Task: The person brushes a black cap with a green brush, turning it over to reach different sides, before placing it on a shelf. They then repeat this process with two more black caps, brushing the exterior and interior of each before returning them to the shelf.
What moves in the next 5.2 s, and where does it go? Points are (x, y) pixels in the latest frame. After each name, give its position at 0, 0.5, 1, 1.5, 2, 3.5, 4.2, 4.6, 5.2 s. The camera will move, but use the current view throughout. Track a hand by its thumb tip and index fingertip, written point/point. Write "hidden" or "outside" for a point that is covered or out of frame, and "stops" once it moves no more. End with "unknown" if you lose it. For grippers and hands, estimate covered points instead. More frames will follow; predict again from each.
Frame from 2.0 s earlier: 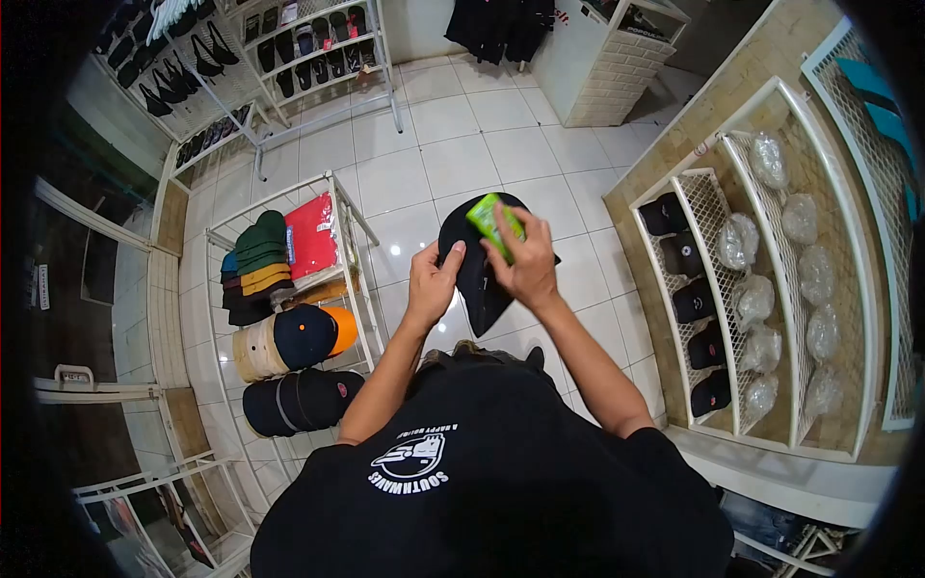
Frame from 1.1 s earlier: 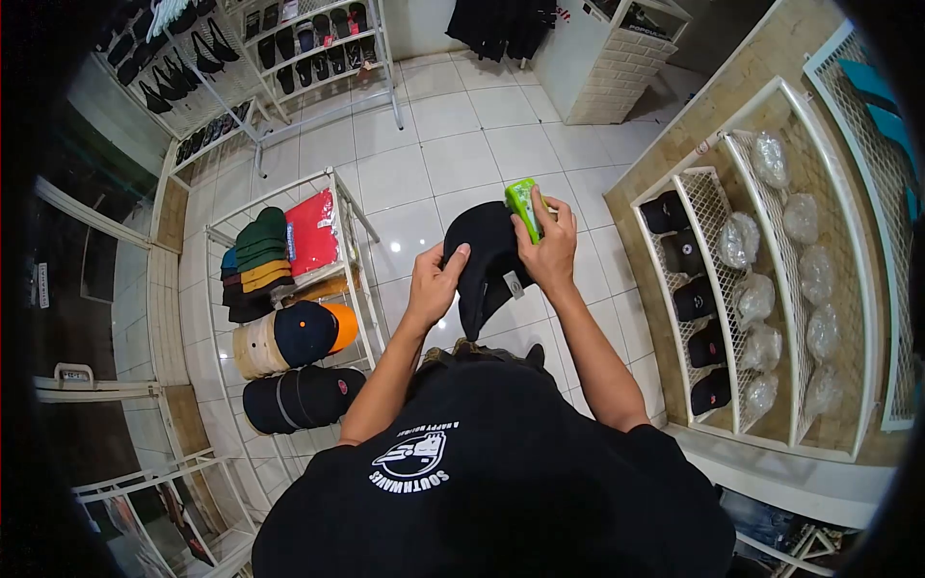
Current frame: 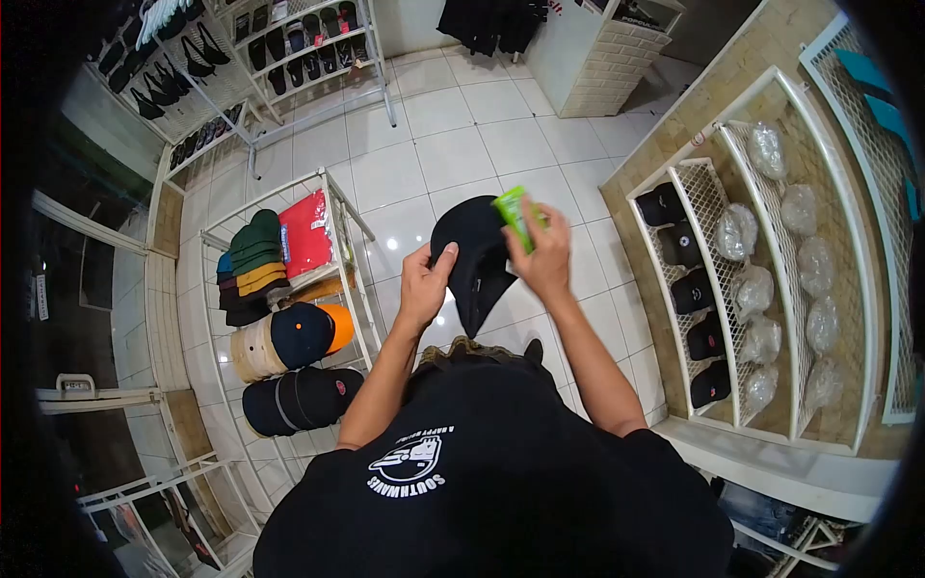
green scrub brush: (516, 215) (592, 207) (543, 196) (506, 221) (564, 206) (773, 288) (868, 256) (871, 263) (871, 263)
black cap with red and green lettering: (474, 257) (493, 242) (521, 273) (521, 287) (513, 263) (665, 253) (786, 267) (738, 250) (645, 200)
left hand: (453, 243)/(461, 246) (436, 232)/(453, 230) (491, 255)/(471, 207) (492, 253)/(482, 269) (483, 243)/(472, 258) (656, 222)/(641, 242) (783, 243)/(779, 241) (726, 236)/(720, 240) (633, 181)/(640, 197)
right hand: (508, 228)/(525, 192) (566, 207)/(594, 183) (537, 229)/(526, 197) (499, 235)/(528, 187) (542, 210)/(586, 192) (770, 293)/(791, 279) (867, 258)/(878, 259) (725, 288)/(729, 281) (642, 247)/(653, 222)

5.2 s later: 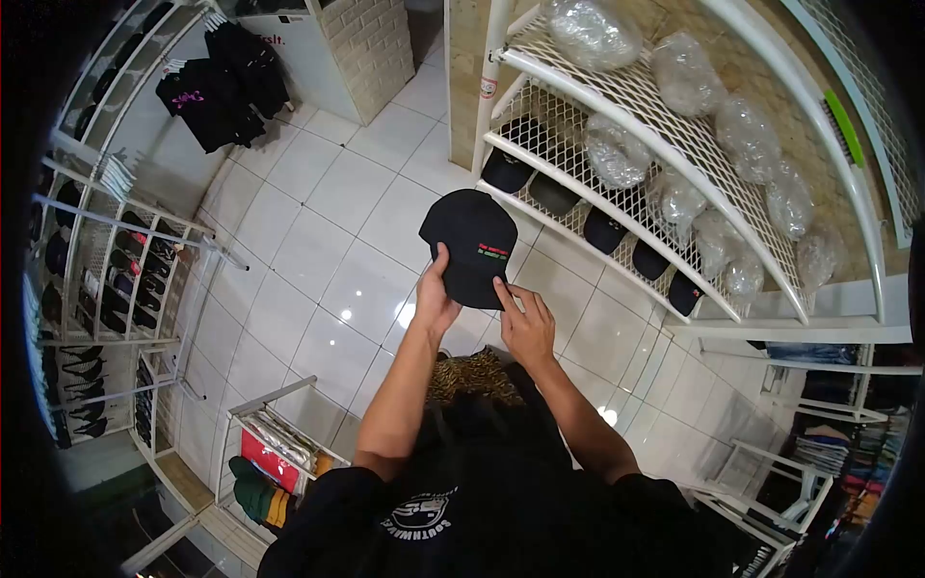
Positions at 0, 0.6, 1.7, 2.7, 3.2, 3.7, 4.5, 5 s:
black cap with red and green lettering: (471, 246) (503, 210) (521, 135) (515, 144) (515, 143) hidden hidden hidden
left hand: (439, 239)/(466, 239) (486, 209)/(496, 210) (500, 186)/(499, 183) (503, 187)/(500, 180) (495, 190)/(494, 184) (503, 189)/(500, 181) (493, 196)/(492, 192) (413, 363)/(421, 364)
right hand: (508, 304)/(497, 274) (523, 253)/(512, 236) (518, 160)/(512, 145) (519, 167)/(513, 150) (513, 169)/(516, 152) (529, 164)/(530, 146) (520, 172)/(524, 153) (441, 352)/(436, 335)

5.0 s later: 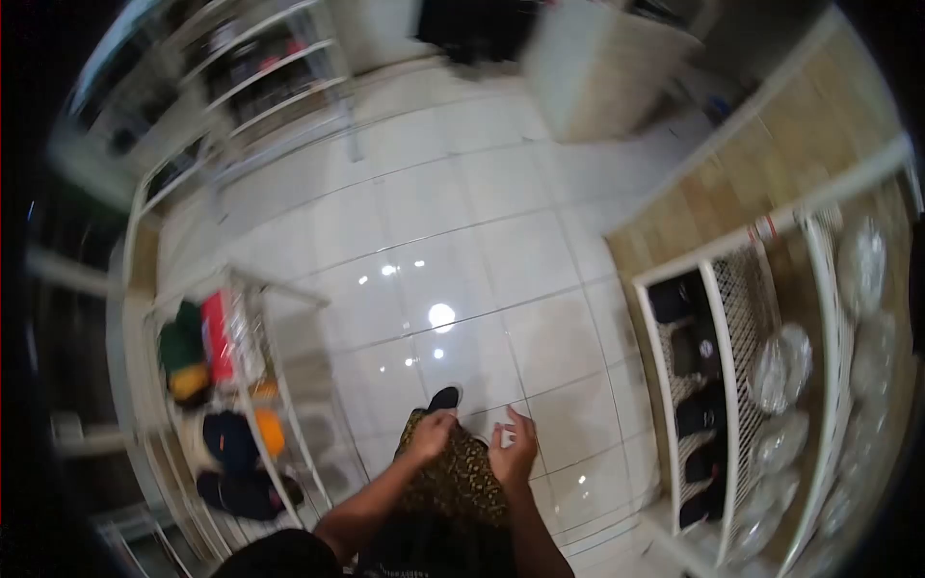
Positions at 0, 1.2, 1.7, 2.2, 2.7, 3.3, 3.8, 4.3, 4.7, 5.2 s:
black cap with round pink logo: (269, 494) (233, 517) (189, 521) outside hidden hidden outside outside outside outside
left hand: (452, 400)/(455, 404) (259, 504)/(243, 499) (213, 528)/(212, 505) outside/(499, 564) unknown
right hand: (497, 421)/(508, 403) (253, 504)/(252, 495) (229, 475)/(244, 469) (621, 577)/(589, 522) unknown

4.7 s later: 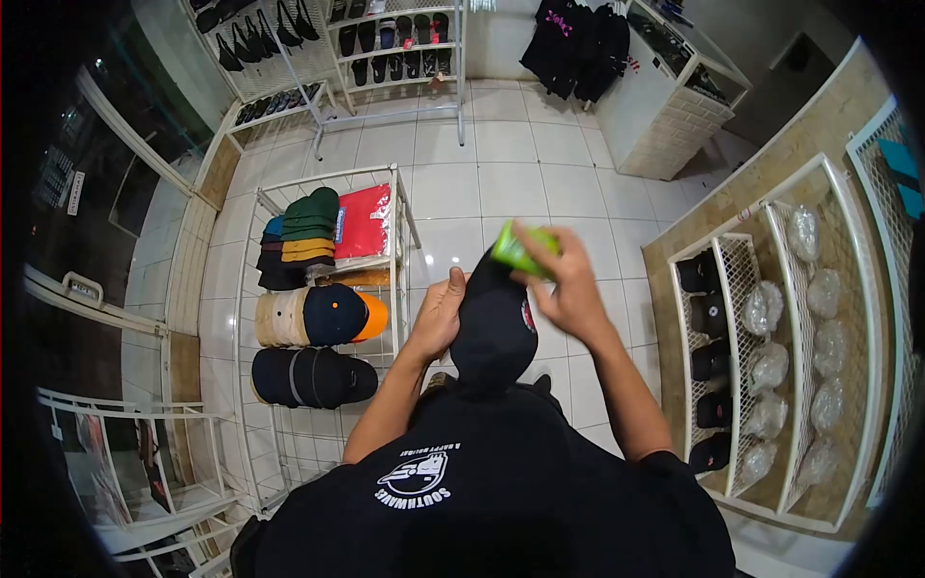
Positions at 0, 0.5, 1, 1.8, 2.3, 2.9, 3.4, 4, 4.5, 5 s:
green scrub brush: (525, 250) (509, 272) (496, 288) (486, 277) (485, 286) (493, 289) (538, 250) (506, 266) (528, 250) (524, 262)
black cap with round pink logo: (496, 318) (491, 327) (487, 329) (482, 330) (479, 328) (478, 329) (484, 315) (490, 325) stops
left hand: (453, 262)/(494, 279) (464, 275)/(490, 286) (454, 279)/(478, 289) (443, 281)/(466, 292) (442, 284)/(468, 288) (438, 285)/(463, 291) (429, 284)/(458, 279) (459, 287)/(479, 296) (453, 291)/(466, 305) (454, 291)/(461, 311)
right hand: (517, 275)/(512, 222) (507, 297)/(502, 246) (492, 318)/(482, 268) (483, 296)/(472, 253) (481, 309)/(472, 267) (493, 302)/(482, 264) (522, 261)/(546, 218) (501, 282)/(497, 238) (510, 275)/(523, 225) (511, 283)/(522, 234)

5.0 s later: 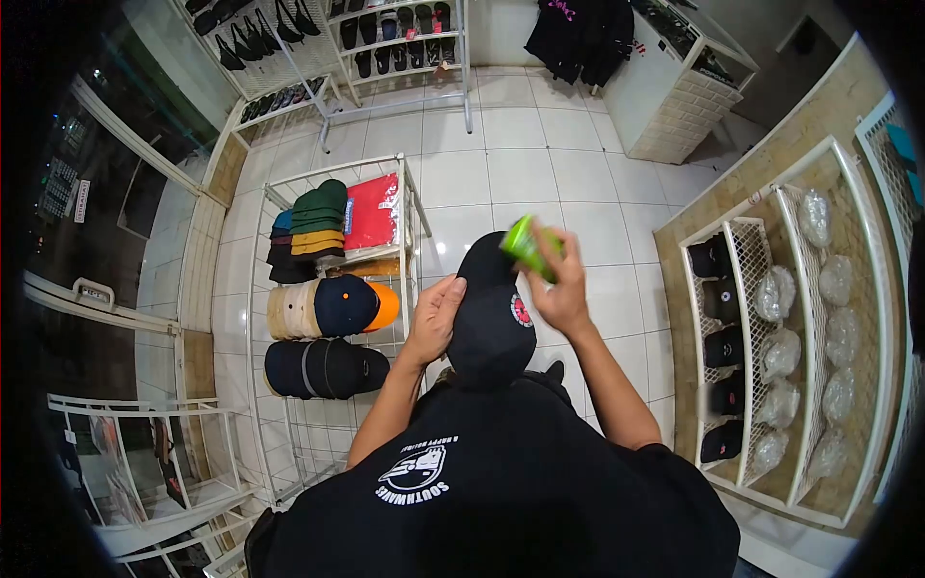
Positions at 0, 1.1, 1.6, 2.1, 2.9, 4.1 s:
green scrub brush: (530, 247) (492, 276) (488, 299) (557, 272) (695, 296) (695, 368)
black cap with round pink logo: (491, 311) (491, 320) (491, 323) (542, 326) (648, 360) (674, 401)
left hand: (461, 277)/(469, 298) (433, 272)/(478, 274) (429, 261)/(486, 273) (488, 256)/(541, 275) (640, 321)/(649, 328) (653, 357)/(654, 351)
right hand: (518, 269)/(528, 219) (500, 296)/(476, 254) (501, 322)/(468, 287) (550, 295)/(544, 252) (679, 305)/(701, 269) (687, 388)/(691, 349)

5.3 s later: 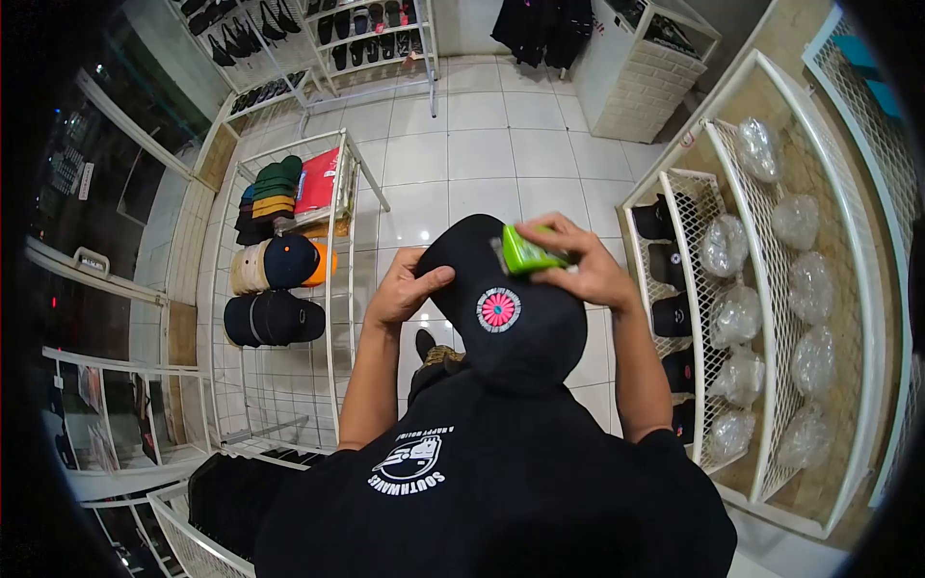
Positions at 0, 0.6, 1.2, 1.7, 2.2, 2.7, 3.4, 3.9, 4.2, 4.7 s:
green scrub brush: (530, 251) (506, 212) (524, 222) (519, 225) (544, 230) (527, 206) (523, 217) (512, 222) (509, 235) (509, 233)
black cap with round pink logo: (506, 306) (521, 308) (527, 295) (526, 290) (512, 286) (534, 286) (525, 283) (523, 286) (518, 282) (511, 281)
left hand: (456, 271)/(466, 266) (469, 272)/(477, 263) (487, 265)/(494, 255) (479, 262)/(487, 255) (470, 264)/(477, 259) (488, 265)/(495, 262) (477, 259)/(485, 252) (476, 256)/(483, 250) (470, 254)/(478, 246) (461, 256)/(471, 248)
right hand: (533, 277)/(513, 226) (505, 246)/(490, 186) (520, 252)/(505, 199) (522, 252)/(501, 186) (545, 259)/(519, 212) (525, 234)/(511, 179) (522, 243)/(504, 188) (510, 250)/(491, 193) (511, 260)/(488, 204) (512, 262)/(488, 205)

